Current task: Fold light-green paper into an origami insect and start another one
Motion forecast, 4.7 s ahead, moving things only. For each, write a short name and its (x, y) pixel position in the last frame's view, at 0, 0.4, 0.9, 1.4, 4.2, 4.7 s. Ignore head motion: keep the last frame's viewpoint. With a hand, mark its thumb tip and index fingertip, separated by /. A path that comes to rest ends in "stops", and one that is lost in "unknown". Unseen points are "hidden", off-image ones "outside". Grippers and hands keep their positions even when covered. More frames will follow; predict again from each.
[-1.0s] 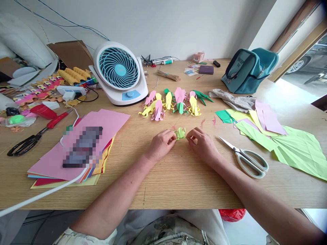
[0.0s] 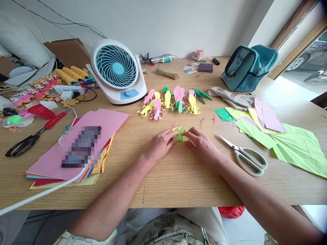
left hand: (173, 142)/(180, 136) (174, 141)/(180, 134) (173, 141)/(180, 134) (174, 140)/(180, 135) (170, 135)/(173, 135) (169, 132)/(171, 133)
right hand: (189, 141)/(181, 139) (189, 141)/(180, 140) (189, 141)/(179, 139) (190, 141)/(179, 139) outside (241, 160)/(235, 159)

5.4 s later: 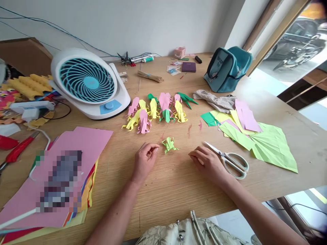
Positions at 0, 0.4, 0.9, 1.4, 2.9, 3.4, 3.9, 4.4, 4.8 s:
light-green origami insect: (169, 144) (169, 144) (169, 144) (169, 144) (169, 144) (170, 145) (171, 146) (170, 135) (163, 131)
large creased light-green paper sheet: (271, 146) (271, 146) (271, 146) (271, 146) (247, 119) (181, 132) (217, 120) (223, 120) (222, 122)
left hand: (156, 149)/(159, 149) (156, 148)/(159, 148) (156, 148)/(158, 149) (156, 148)/(158, 149) (160, 150)/(164, 143) (144, 145)/(152, 138) (168, 145)/(178, 146) (166, 136)/(173, 133) (159, 132)/(165, 129)
right hand: (193, 156)/(189, 158) (201, 152)/(197, 152) (202, 151)/(198, 151) (232, 152)/(229, 147) (248, 160)/(245, 145) (213, 150)/(203, 146) (228, 130)/(232, 122) (234, 129)/(239, 122) (233, 130)/(237, 123)

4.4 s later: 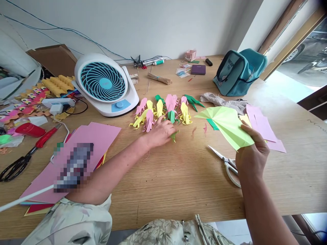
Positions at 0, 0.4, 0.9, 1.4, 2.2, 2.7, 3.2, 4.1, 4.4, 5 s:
light-green origami insect: (173, 135) (166, 132) (164, 130) (164, 130) (164, 130) (164, 130) (162, 130) (157, 149) (160, 152) (161, 155)
large creased light-green paper sheet: (227, 125) (225, 126) (214, 138) (180, 162) (172, 171) (173, 170) (173, 177) stops
white-handled scissors: (228, 165) (228, 165) (228, 165) (228, 165) (225, 160) (236, 164) stops
left hand: (169, 136)/(176, 134) (163, 132)/(168, 130) (170, 144)/(172, 140) (157, 148)/(156, 141) (156, 153)/(157, 148) (155, 152)/(157, 150) (151, 149)/(153, 147) (159, 152)/(156, 150) (164, 155)/(161, 152) (161, 155)/(159, 153)
right hand: (238, 134)/(244, 127) (237, 135)/(242, 128) (227, 141)/(228, 134) (200, 158)/(192, 157) (222, 162)/(217, 151) (179, 140)/(176, 133) (166, 132)/(163, 127) (161, 158)/(160, 151) (162, 154)/(163, 149) (163, 154)/(163, 152)

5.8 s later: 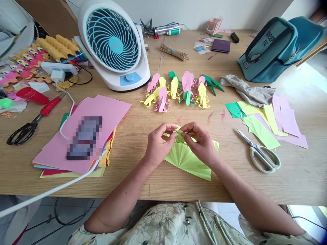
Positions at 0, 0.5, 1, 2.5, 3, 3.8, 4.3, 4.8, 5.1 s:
left hand: (176, 134)/(177, 130) (177, 135)/(177, 135) (177, 136)/(178, 137) (179, 133)/(179, 135) (181, 133)/(177, 136) (181, 133)/(179, 137) (180, 134)/(178, 137) (179, 133)/(177, 138) (175, 128)/(179, 134)

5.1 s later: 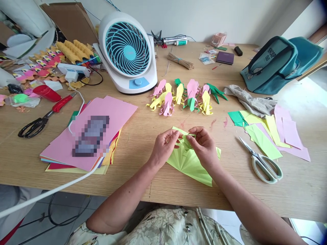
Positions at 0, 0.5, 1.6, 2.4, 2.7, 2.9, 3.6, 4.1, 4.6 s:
light-green origami insect: (185, 141) (184, 139) (190, 131) (187, 128) (188, 129) (194, 122) (196, 118) (192, 118) (194, 125)
left hand: (180, 131)/(183, 137) (183, 136)/(182, 139) (186, 137)/(183, 134) (183, 134)/(179, 132) (185, 136)/(181, 134) (182, 134)/(178, 131) (196, 128)/(197, 114) (190, 123)/(198, 110) (188, 126)/(205, 112)
right hand: (187, 136)/(190, 133) (186, 139)/(188, 133) (195, 137)/(193, 138) (196, 127)/(194, 125) (193, 128)/(195, 129) (198, 123)/(198, 122) (199, 122)/(201, 123) (198, 128)/(197, 122) (205, 121)/(202, 120)

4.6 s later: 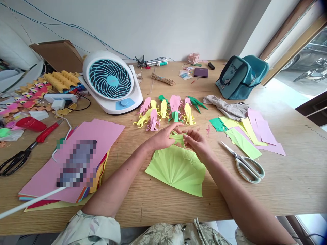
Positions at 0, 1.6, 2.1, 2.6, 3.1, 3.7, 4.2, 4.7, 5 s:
light-green origami insect: (178, 138) (171, 128) stops
large creased light-green paper sheet: (177, 169) (177, 169) (177, 169) (180, 173) (179, 168) (179, 165) (184, 164) (187, 165) (188, 167)
left hand: (172, 140)/(185, 125) (163, 152)/(168, 151) (162, 151)/(166, 149) (158, 148)/(161, 146) (160, 151)/(163, 147) (159, 149)/(160, 144) (161, 149)/(162, 146) (163, 151)/(163, 145) (168, 154)/(166, 146)

